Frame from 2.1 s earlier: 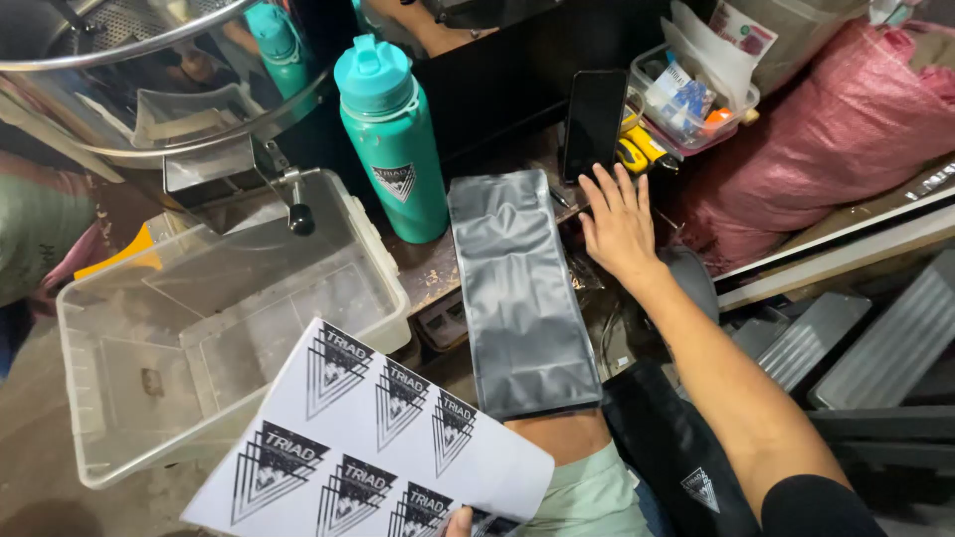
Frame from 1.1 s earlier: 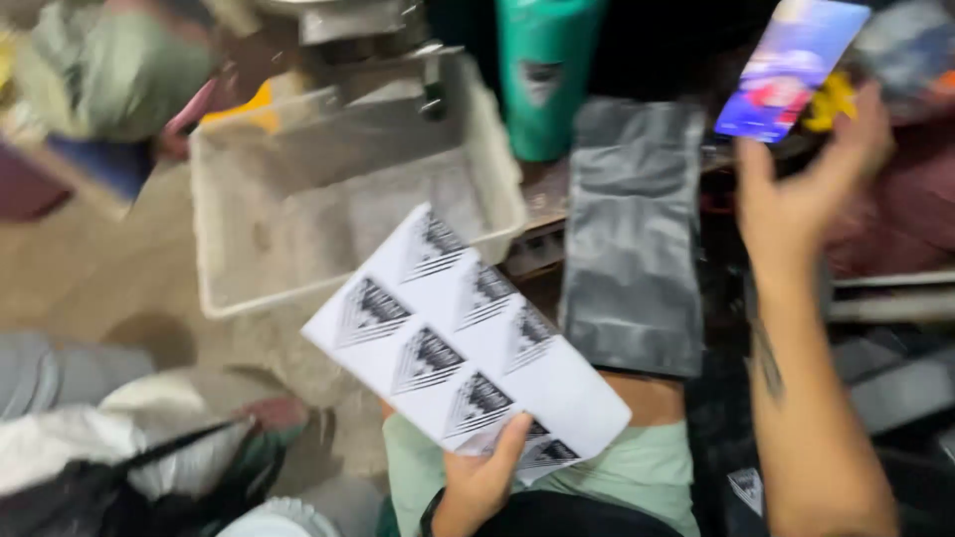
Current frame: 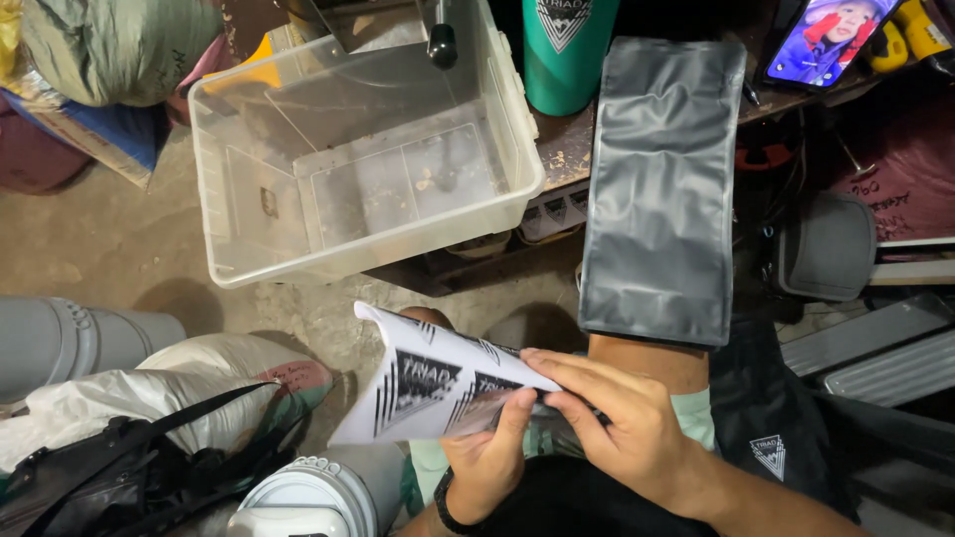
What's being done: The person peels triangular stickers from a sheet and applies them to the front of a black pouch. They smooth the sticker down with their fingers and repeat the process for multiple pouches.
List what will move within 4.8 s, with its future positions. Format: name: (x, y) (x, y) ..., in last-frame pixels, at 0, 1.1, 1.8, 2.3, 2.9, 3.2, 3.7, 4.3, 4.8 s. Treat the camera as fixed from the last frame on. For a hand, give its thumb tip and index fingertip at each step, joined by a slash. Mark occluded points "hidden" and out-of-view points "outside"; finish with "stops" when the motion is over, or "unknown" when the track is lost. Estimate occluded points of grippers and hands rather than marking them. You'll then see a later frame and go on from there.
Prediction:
white sticker sheet: (440, 385) (466, 398) (468, 368) (444, 361) (450, 343) (449, 333) (409, 361) (455, 360) (460, 356)
triangular logo sticker: hidden (560, 386) (539, 349) (515, 335) (629, 284) (475, 437) (572, 492) (653, 222) (650, 218)
triangular logo sticker: hidden (507, 365) (480, 333) (470, 324) (473, 310) (454, 289) (423, 316) (477, 311) (480, 307)
triangular logo sticker: hidden (436, 337) (412, 307) (403, 306) (402, 289) (386, 272) (344, 313) (422, 306) (428, 299)
left hand: (527, 401)/(521, 387) (546, 426)/(543, 413) (496, 416)/(491, 419) (507, 401)/(508, 394) (477, 383)/(456, 365) (490, 369)/(441, 344) (460, 388)/(424, 375) (502, 384)/(488, 374) (505, 380)/(481, 366)
right hand: (552, 401)/(537, 364) (580, 387)/(557, 392) (590, 332)/(583, 331) (533, 396)/(533, 363) (670, 281)/(668, 275) (498, 499)/(493, 467) (587, 442)/(597, 444) (683, 213)/(691, 165) (679, 208)/(688, 172)

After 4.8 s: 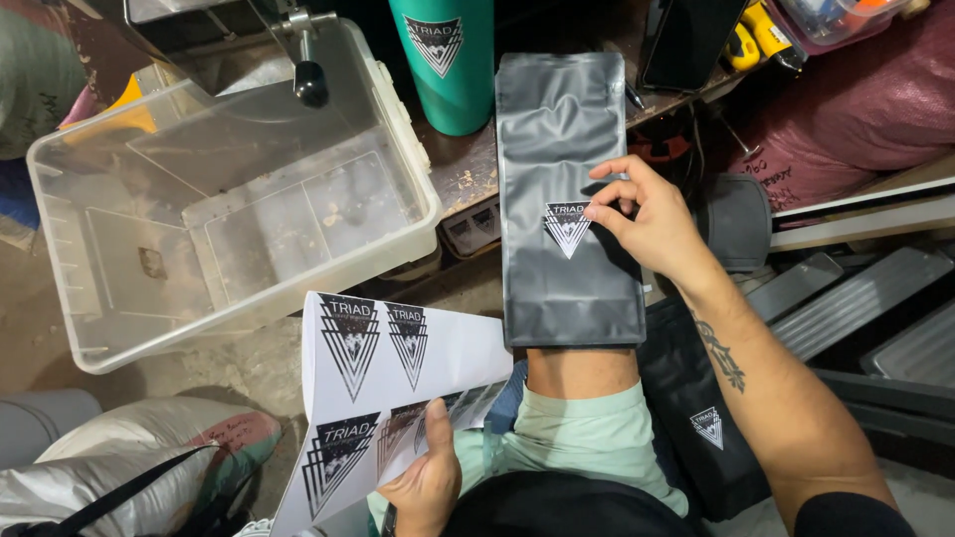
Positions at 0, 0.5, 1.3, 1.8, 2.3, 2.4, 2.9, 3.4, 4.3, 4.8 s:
white sticker sheet: (391, 392) (389, 394) (380, 387) (412, 364) (569, 448) (555, 423) (580, 426) (579, 423) (579, 426) (585, 429)
black pouch: (569, 201) (569, 201) (569, 201) (569, 201) (569, 201) (569, 222) (555, 251) (535, 264) (544, 257) (563, 260)
triangular logo sticker: (566, 225) (566, 225) (566, 224) (569, 225) (566, 237) (565, 246) (564, 277) (565, 289) (586, 293) (593, 273)
left hand: (441, 410)/(414, 399) (441, 411)/(409, 398) (425, 406)/(409, 399) (440, 390)/(410, 360) (513, 469)/(522, 444) (548, 438)/(593, 405) (581, 429)/(591, 409) (578, 431)/(575, 422) (576, 443)/(583, 432) (577, 443)/(586, 435)
right hand: (590, 214)/(593, 179) (590, 215)/(592, 181) (562, 248)/(587, 162) (607, 213)/(612, 177) (590, 222)/(591, 215) (593, 234)/(591, 226) (579, 280)/(571, 252) (585, 282)/(582, 277) (607, 292)/(609, 287) (611, 265)/(610, 259)

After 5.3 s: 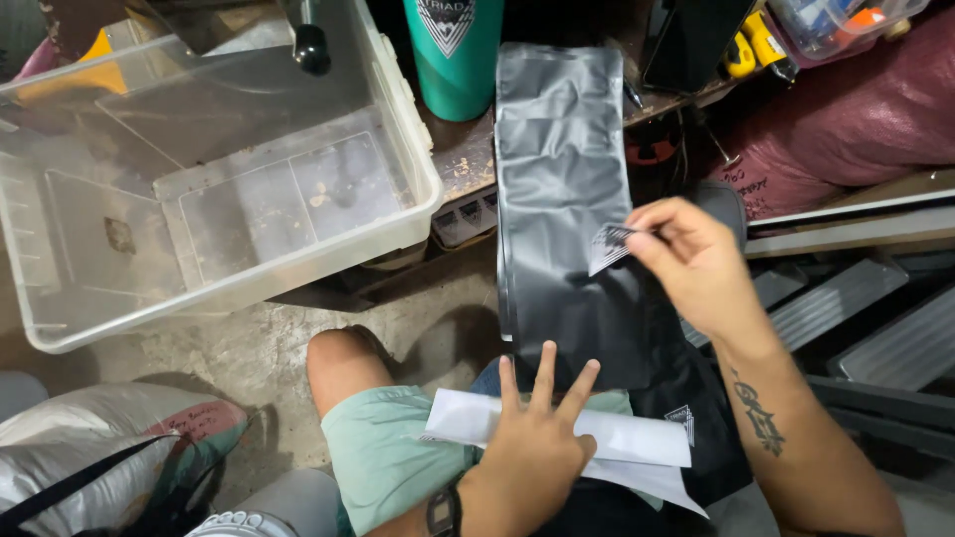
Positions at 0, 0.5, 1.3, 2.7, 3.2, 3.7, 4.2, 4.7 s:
white sticker sheet: (575, 437) (560, 439) (561, 436) (574, 442) (572, 449) (433, 403) (388, 353) (357, 392)
black pouch: (570, 246) (562, 255) (558, 255) (568, 262) (573, 254) (697, 372) (691, 404) (691, 404)
triangular logo sticker: (609, 248) (587, 283) (575, 286) (576, 293) (579, 295) (709, 389) (703, 427) (703, 427)
triangular logo sticker: hidden hidden hidden hidden hidden hidden (435, 309) (424, 336)
left hand: (582, 452)/(572, 446) (577, 457)/(566, 450) (569, 460)/(566, 450) (565, 466)/(563, 459) (566, 470)/(562, 465) (406, 453)/(416, 428) (415, 398)/(415, 392) (394, 422)/(382, 395)
right hand: (634, 246)/(635, 233) (600, 281)/(597, 224) (589, 282)/(589, 249) (583, 285)/(629, 210) (609, 284)/(659, 224) (743, 364)/(736, 353) (657, 318)/(653, 287) (432, 427)/(415, 370)

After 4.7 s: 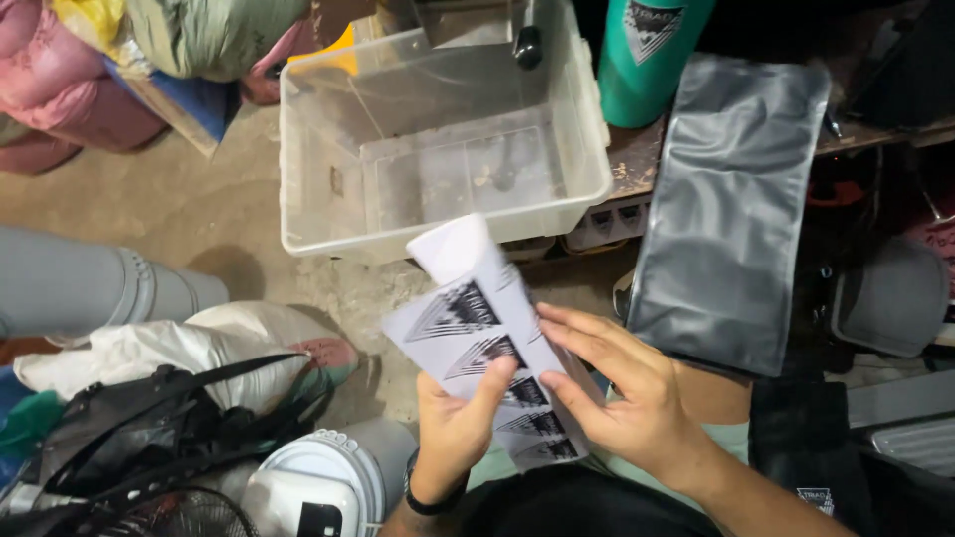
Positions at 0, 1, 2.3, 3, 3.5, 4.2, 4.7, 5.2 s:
white sticker sheet: (485, 336) (513, 369) (491, 328) (586, 307) (584, 304) (579, 311) (580, 319) (570, 362)
triangular logo sticker: (551, 305) (521, 351) (517, 408) (729, 244) (714, 238) (713, 243) (701, 235) (702, 241)
left hand: (505, 374)/(500, 348) (547, 375)/(533, 340) (507, 358)/(475, 324) (571, 352)/(572, 339) (567, 342)/(567, 326) (560, 346)/(559, 330) (564, 351)/(565, 338) (550, 323)/(549, 273)
right hand: (545, 381)/(544, 326) (569, 371)/(548, 348) (527, 410)/(532, 357) (755, 243)/(748, 185) (743, 238)/(734, 195) (716, 269)/(726, 203) (684, 230)/(784, 153) (731, 245)/(743, 209)

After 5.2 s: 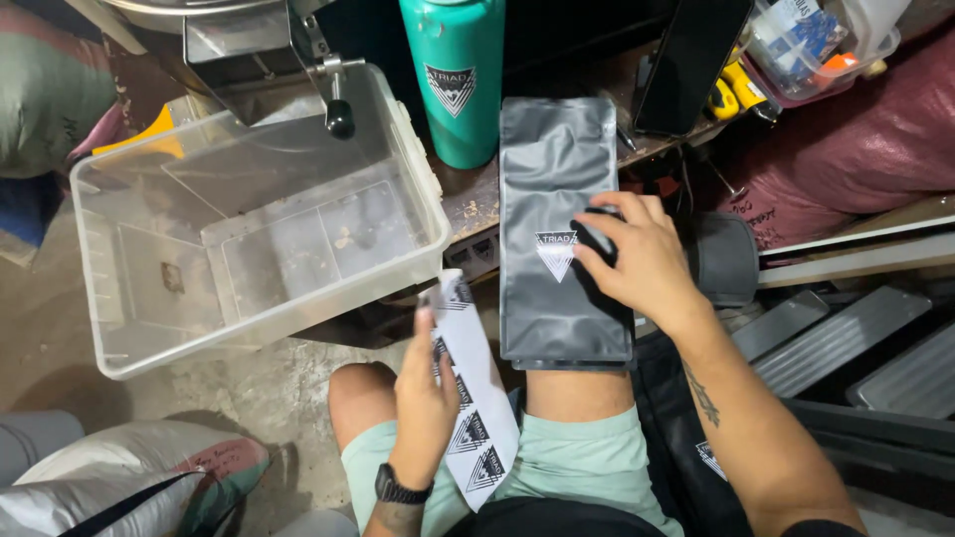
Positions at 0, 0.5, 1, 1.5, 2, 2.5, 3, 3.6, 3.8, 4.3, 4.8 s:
white sticker sheet: (470, 395) (499, 377) (489, 287) (492, 289) (493, 290) (491, 289) (490, 300) (496, 289) (496, 285) (452, 349) (420, 392)
black pouch: (563, 231) (561, 238) (565, 270) (566, 268) (565, 268) (563, 266) (563, 276) (567, 276) (571, 278) (711, 324) (670, 418)
triangular logo sticker: (557, 252) (551, 263) (593, 337) (568, 308) (566, 303) (565, 302) (564, 313) (569, 307) (571, 305) (714, 348) (692, 441)
triangular logo sticker: hidden hidden hidden hidden hidden hidden hidden hidden hidden (462, 277) (445, 303)
left hand: (444, 361)/(429, 313) (517, 298)/(518, 311) (523, 315)/(524, 305) (528, 320)/(530, 324) (532, 317)/(530, 326) (530, 319)/(529, 327) (532, 333)/(530, 328) (584, 343)/(524, 317) (586, 340)/(522, 313) (470, 374)/(438, 340) (406, 413)/(368, 383)
right hand: (579, 251)/(581, 217) (573, 257)/(577, 252) (605, 313)/(606, 283) (587, 307)/(587, 264) (587, 302)/(584, 262) (569, 322)/(569, 263) (567, 285)/(611, 212) (586, 301)/(610, 242) (591, 299)/(611, 248) (755, 337)/(762, 284) (640, 341)/(637, 309)

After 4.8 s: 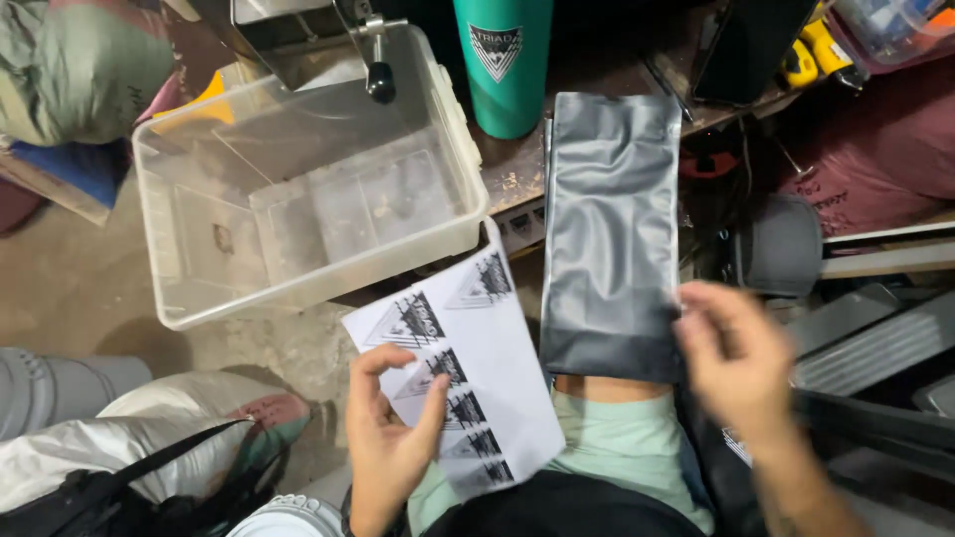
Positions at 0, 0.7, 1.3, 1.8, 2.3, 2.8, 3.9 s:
white sticker sheet: (455, 365) (439, 387) (472, 417) (473, 406) (458, 404) (449, 386) (523, 327)
triangular logo sticker: (485, 279) hidden hidden (471, 377) (441, 353) (475, 296) (630, 265)
left hand: (441, 385)/(405, 352) (468, 395)/(474, 381) (480, 392)/(468, 386) (475, 401)/(467, 389) (463, 410)/(452, 397) (414, 396)/(421, 379) (544, 346)/(536, 341)
right hand: (688, 331)/(687, 297) (476, 390)/(465, 343) (491, 390)/(466, 373) (493, 373)/(473, 368) (479, 387)/(469, 376) (522, 354)/(525, 356) (650, 263)/(651, 204)

